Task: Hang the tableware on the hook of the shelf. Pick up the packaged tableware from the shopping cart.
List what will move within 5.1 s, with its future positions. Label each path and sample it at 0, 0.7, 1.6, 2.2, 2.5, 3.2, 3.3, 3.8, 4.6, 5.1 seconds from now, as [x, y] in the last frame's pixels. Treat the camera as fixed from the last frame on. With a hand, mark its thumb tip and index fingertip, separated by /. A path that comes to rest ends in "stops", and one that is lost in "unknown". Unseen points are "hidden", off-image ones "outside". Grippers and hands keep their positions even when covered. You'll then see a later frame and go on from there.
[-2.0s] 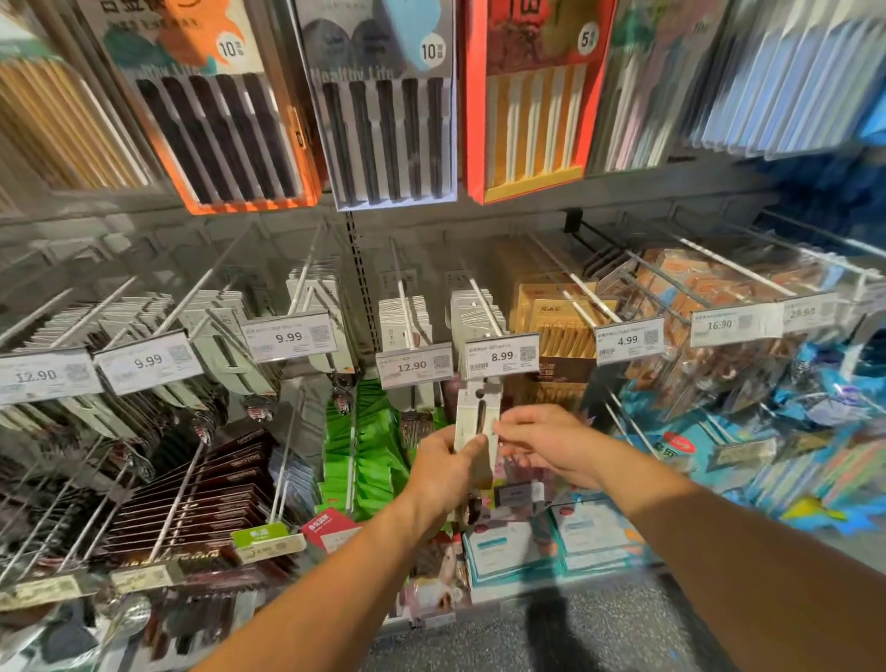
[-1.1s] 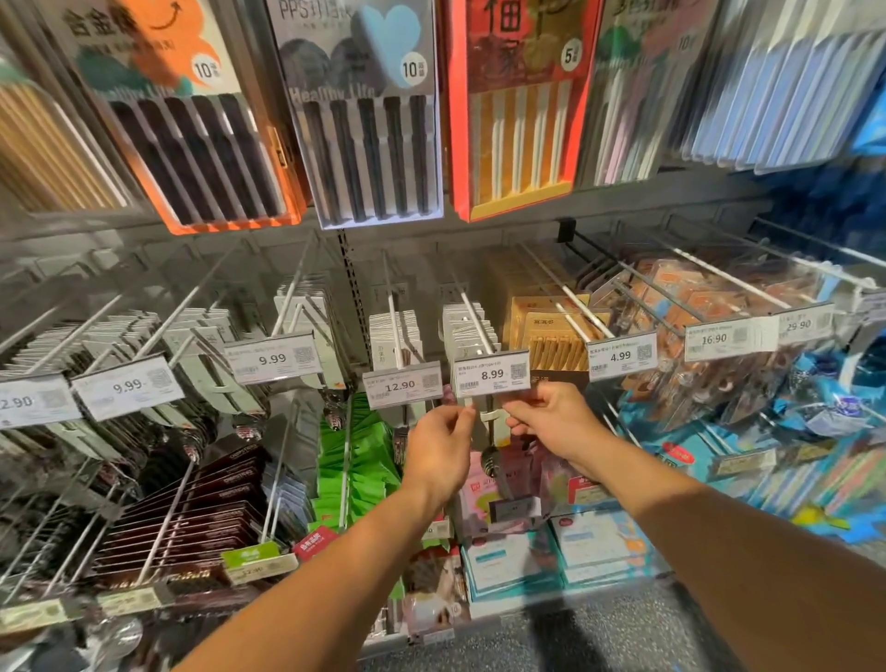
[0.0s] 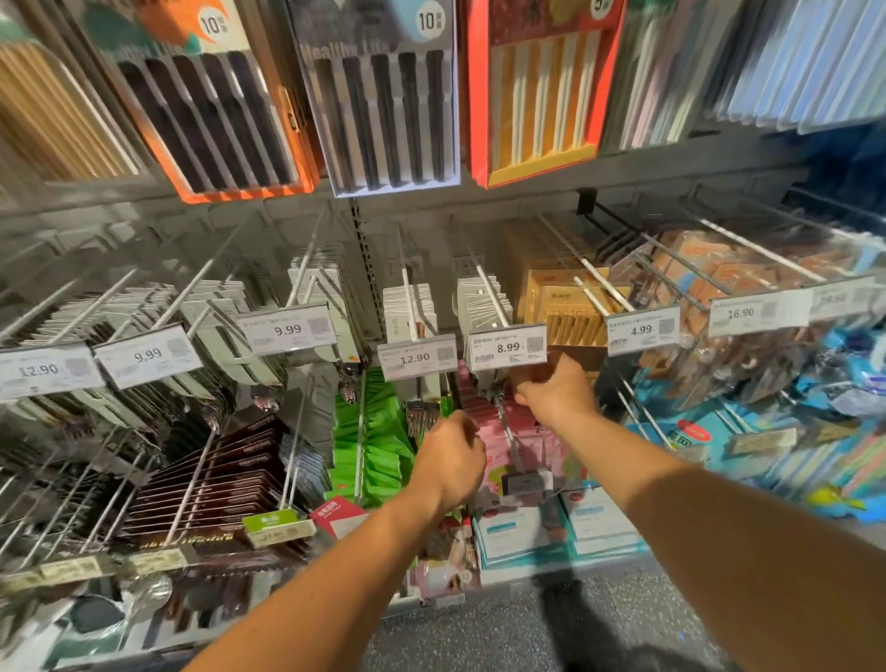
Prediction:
left hand: [475, 436]/[480, 428] outside/[867, 627] unknown
right hand: [512, 384]/[523, 369] outside unknown

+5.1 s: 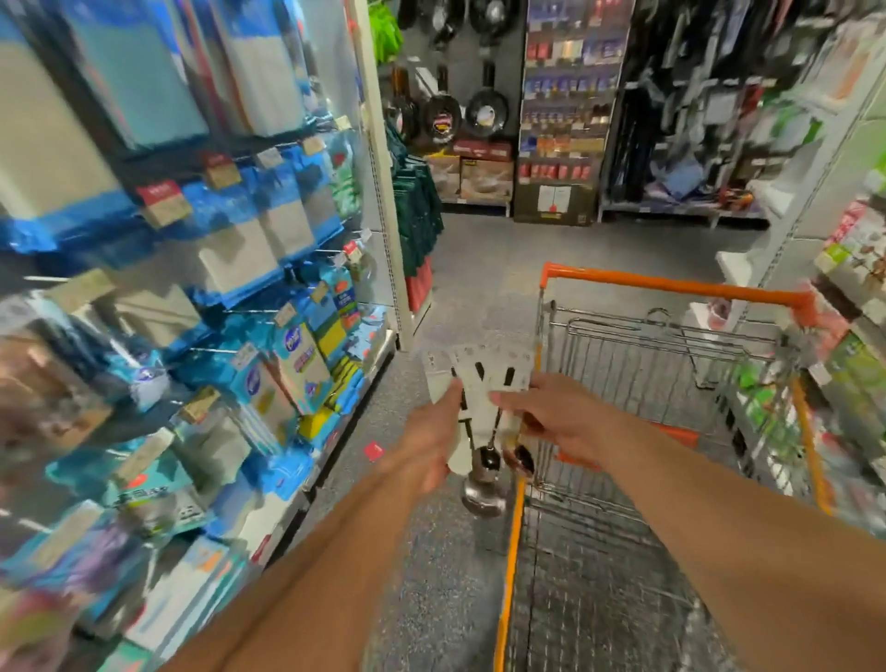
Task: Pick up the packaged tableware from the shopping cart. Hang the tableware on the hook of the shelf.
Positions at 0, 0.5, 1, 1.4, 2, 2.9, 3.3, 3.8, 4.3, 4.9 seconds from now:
small spoon on white card: [504, 405] [321, 509] outside outside outside outside outside outside hidden hidden
small spoon on white card: [480, 399] [288, 506] outside outside outside outside outside outside outside outside
large spoons on pale cards: [455, 427] [256, 544] outside hidden outside outside outside outside outside outside
left hand: [462, 375]/[474, 400] [275, 488]/[288, 487] outside outside outside outside outside outside outside outside
right hand: [483, 397]/[487, 391] [298, 511]/[303, 491] outside outside outside outside outside outside outside outside

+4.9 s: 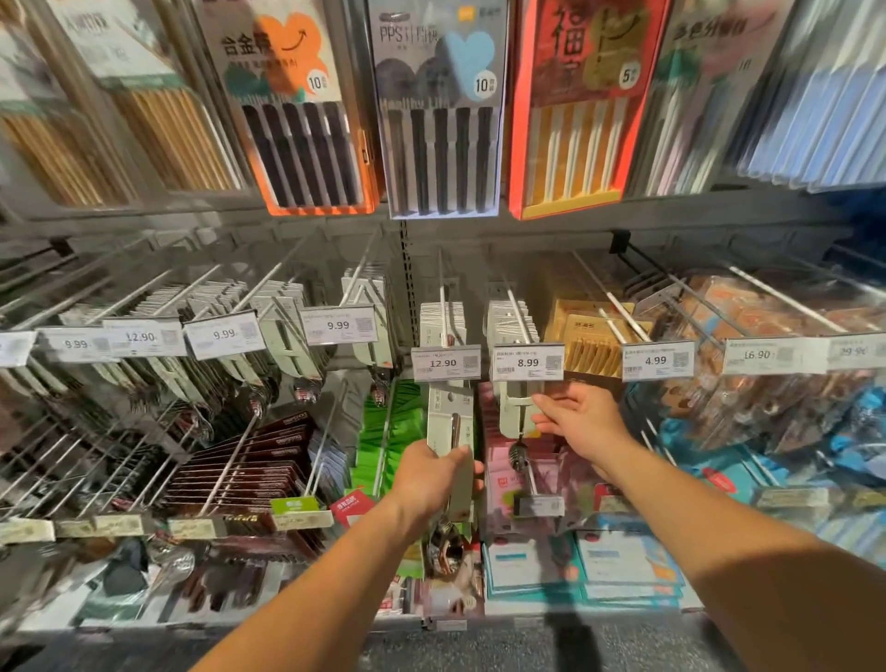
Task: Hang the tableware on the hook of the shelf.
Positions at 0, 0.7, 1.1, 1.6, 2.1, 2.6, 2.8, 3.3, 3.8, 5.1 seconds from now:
small spoon on white card: [519, 412] [519, 396] [505, 386] [505, 386] [505, 386] hidden hidden hidden hidden hidden
large spoons on pale cards: [451, 453] [463, 451] [443, 460] [337, 536] [240, 539] [236, 443] [243, 403] [251, 391] [259, 392] [297, 381]
left hand: [467, 444]/[458, 460] [476, 441]/[481, 452] [456, 444]/[463, 450] [347, 515]/[357, 517] [244, 520]/[263, 506] [217, 425]/[203, 455] [222, 386]/[217, 419] [237, 357]/[245, 374] [247, 351]/[250, 365] [281, 380]/[287, 397]
right hand: [534, 401]/[537, 399] [549, 395]/[546, 382] [474, 458]/[471, 461] [352, 546]/[356, 542] [250, 532]/[261, 527] [254, 426]/[261, 431] [260, 389]/[266, 395] [268, 382]/[276, 382] [280, 372]/[283, 374] [303, 417]/[307, 424]

